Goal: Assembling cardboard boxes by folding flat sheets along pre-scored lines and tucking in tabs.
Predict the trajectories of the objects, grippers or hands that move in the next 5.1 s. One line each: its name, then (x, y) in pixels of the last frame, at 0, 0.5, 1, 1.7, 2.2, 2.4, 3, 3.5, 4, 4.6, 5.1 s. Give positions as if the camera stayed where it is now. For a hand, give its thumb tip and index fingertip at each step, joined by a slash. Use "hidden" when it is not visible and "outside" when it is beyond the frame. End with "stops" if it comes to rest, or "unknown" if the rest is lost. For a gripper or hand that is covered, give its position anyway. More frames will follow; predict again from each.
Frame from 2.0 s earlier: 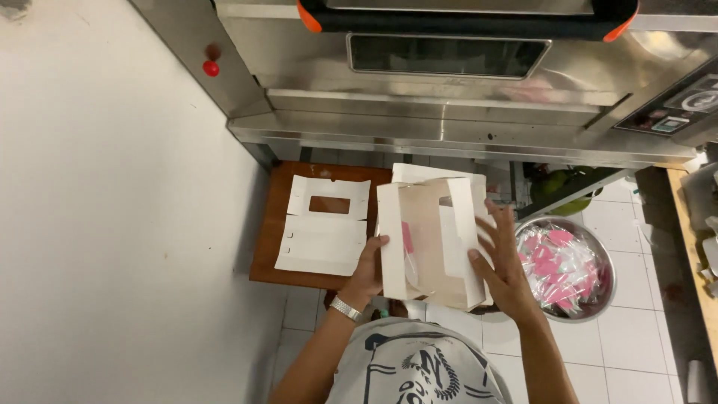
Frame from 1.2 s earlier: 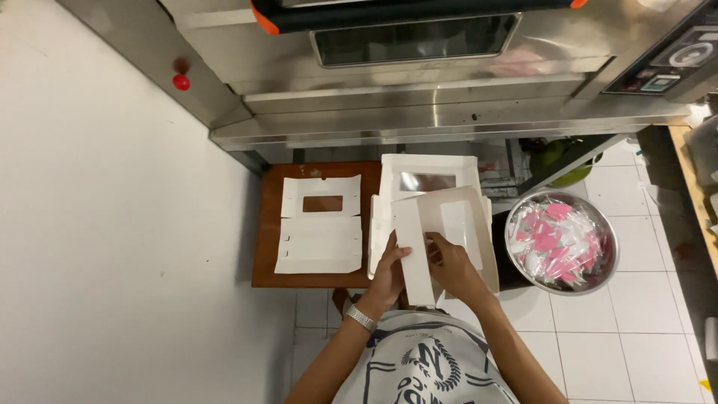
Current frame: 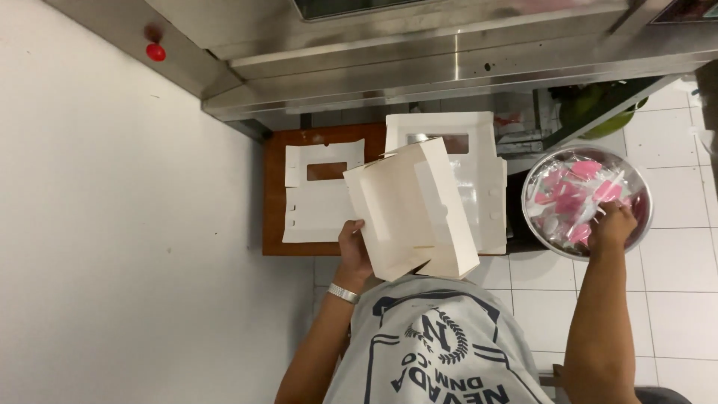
white cardboard window box: (411, 213) (447, 244) (433, 212) (431, 218) (434, 210) (421, 207) (417, 207) (421, 199) (437, 205) (436, 194) (398, 211)
pink and clear plastic packet: hidden hidden hidden hidden hidden hidden (484, 221) (477, 212) (585, 222) hidden hidden
left hand: (364, 222)/(384, 206) (396, 227)/(417, 219) (393, 210)/(415, 208) (401, 217)/(413, 216) (387, 213)/(410, 205) (377, 207)/(409, 200) (382, 204)/(413, 194) (391, 202)/(417, 197) (393, 202)/(416, 201) (406, 197)/(419, 200) (417, 204)/(417, 187)
right hand: (600, 206)/(607, 198) (469, 208)/(468, 202) (456, 243)/(450, 233) (456, 248)/(441, 239) (544, 231)/(548, 221) (559, 220)/(562, 211) (504, 223)/(500, 220) (477, 223)/(498, 195) (581, 213)/(593, 207) (477, 230)/(497, 182) (420, 214)/(425, 180)

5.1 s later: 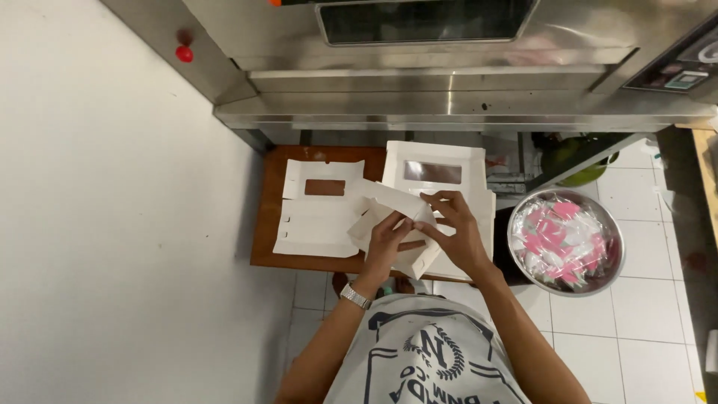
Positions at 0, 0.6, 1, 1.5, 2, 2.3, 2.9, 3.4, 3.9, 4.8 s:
white cardboard window box: (393, 222) (369, 212) (317, 221) (316, 198) (280, 167) (293, 187) (292, 215) (262, 200) (278, 192) (272, 197)
left hand: (411, 218)/(412, 203) (400, 217)/(396, 199) (370, 210)/(364, 211) (293, 171)/(323, 184) (277, 171)/(312, 168) (308, 196)/(318, 196) (309, 207)/(321, 206) (297, 203)/(303, 193) (312, 207)/(309, 213) (302, 213)/(298, 217)
right hand: (414, 226)/(421, 194) (400, 225)/(408, 207) (375, 210)/(376, 213) (333, 210)/(330, 213) (292, 201)/(307, 175) (295, 204)/(305, 199) (296, 217)/(309, 207) (300, 209)/(301, 207) (305, 207)/(304, 212) (316, 211)/(314, 213)

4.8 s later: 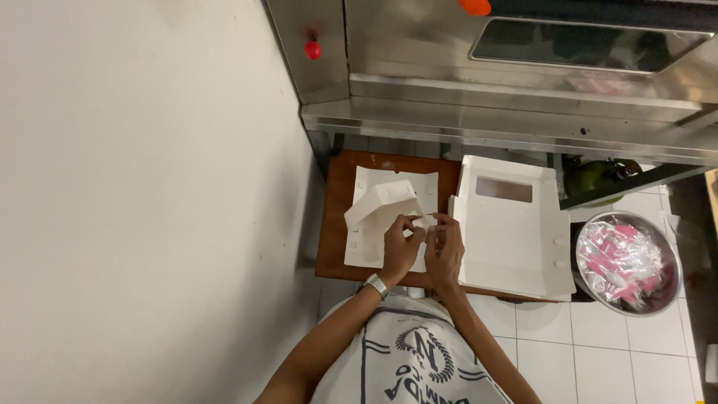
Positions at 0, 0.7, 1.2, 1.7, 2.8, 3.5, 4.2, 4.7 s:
white cardboard window box: (384, 209) (392, 212) (396, 210) (382, 223) (388, 224) (376, 223) (391, 192) (391, 215)
left hand: (419, 227)/(414, 231) (388, 199)/(390, 206) (421, 219)/(431, 203) (421, 217)/(423, 210) (427, 233)/(417, 223) (409, 232)/(403, 228) (391, 209)/(399, 200) (405, 201)/(407, 198)
right hand: (434, 226)/(433, 228) (419, 240)/(421, 241) (421, 216)/(435, 198) (422, 223)/(432, 205) (420, 236)/(430, 232) (421, 227)/(428, 231) (407, 263)/(419, 207) (406, 224)/(419, 210)

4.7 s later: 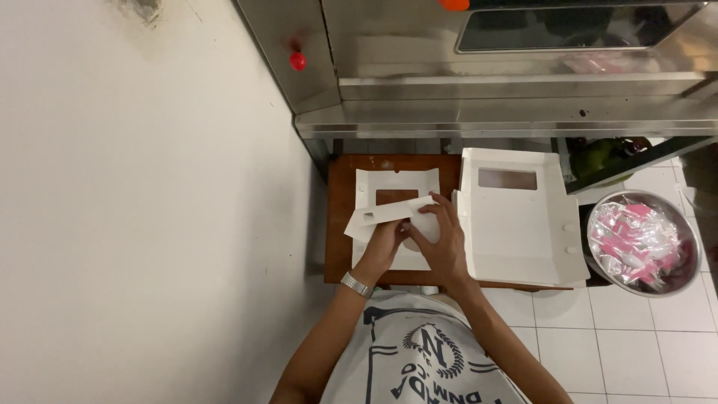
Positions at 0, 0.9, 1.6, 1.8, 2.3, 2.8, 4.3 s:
white cardboard window box: (393, 218) (378, 238) (388, 229) (400, 219) (433, 217) (467, 223) (484, 222)
left hand: (405, 203)/(408, 198) (416, 215)/(419, 220) (437, 226)/(432, 227) (444, 226)/(441, 221) (497, 227)/(483, 216) (495, 220)/(489, 220) (537, 230)/(525, 236)
right hand: (408, 226)/(420, 211) (431, 238)/(431, 221) (445, 228)/(447, 229) (459, 225)/(461, 226) (492, 223)/(495, 225) (511, 226)/(514, 228) (530, 236)/(538, 238)

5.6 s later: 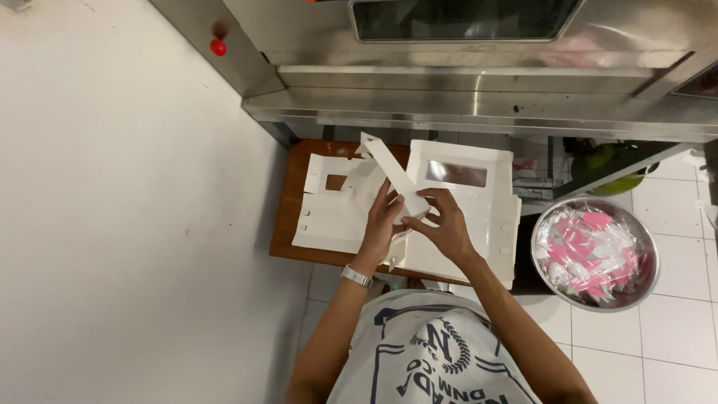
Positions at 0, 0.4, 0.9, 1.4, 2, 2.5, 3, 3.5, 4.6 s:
white cardboard window box: (384, 191) (392, 191) (375, 230) (364, 219) (356, 205) (337, 197) (328, 174) (324, 173) (340, 199)
left hand: (405, 192)/(389, 173) (412, 190)/(388, 169) (428, 198)/(423, 200) (419, 206)/(410, 206) (391, 205)/(386, 204) (363, 191)/(359, 193) (326, 202)/(339, 179) (315, 210)/(333, 199) (338, 234)/(340, 215)
right hand: (405, 221)/(419, 194) (407, 215)/(421, 182) (425, 208)/(429, 202) (424, 206)/(425, 207) (395, 202)/(397, 195) (385, 192)/(385, 187) (333, 210)/(341, 179) (370, 214)/(354, 202) (352, 230)/(355, 216)

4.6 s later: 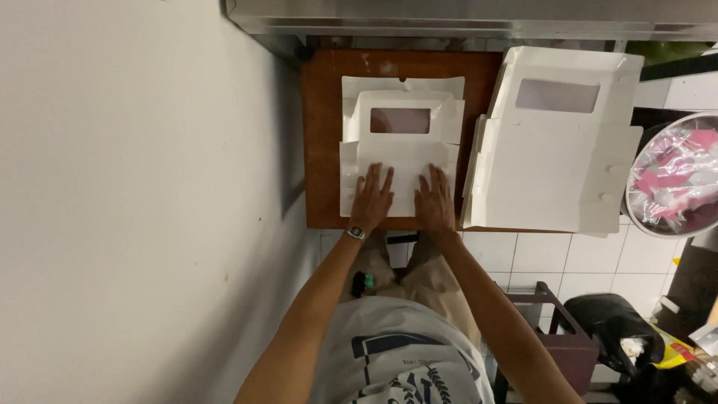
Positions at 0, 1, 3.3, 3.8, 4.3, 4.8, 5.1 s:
white cardboard window box: (402, 155) (400, 153) (389, 166) stops
white cardboard window box: hidden hidden hidden (604, 300) (612, 226) (671, 274) (619, 252)
left hand: (392, 192)/(394, 168) (351, 147)/(343, 146) (390, 206)/(389, 195) (611, 358)/(583, 236) (500, 193)/(519, 176) (624, 284)/(588, 216) (632, 288)/(583, 226)
right hand: (416, 190)/(419, 172) (441, 149)/(443, 145) unknown

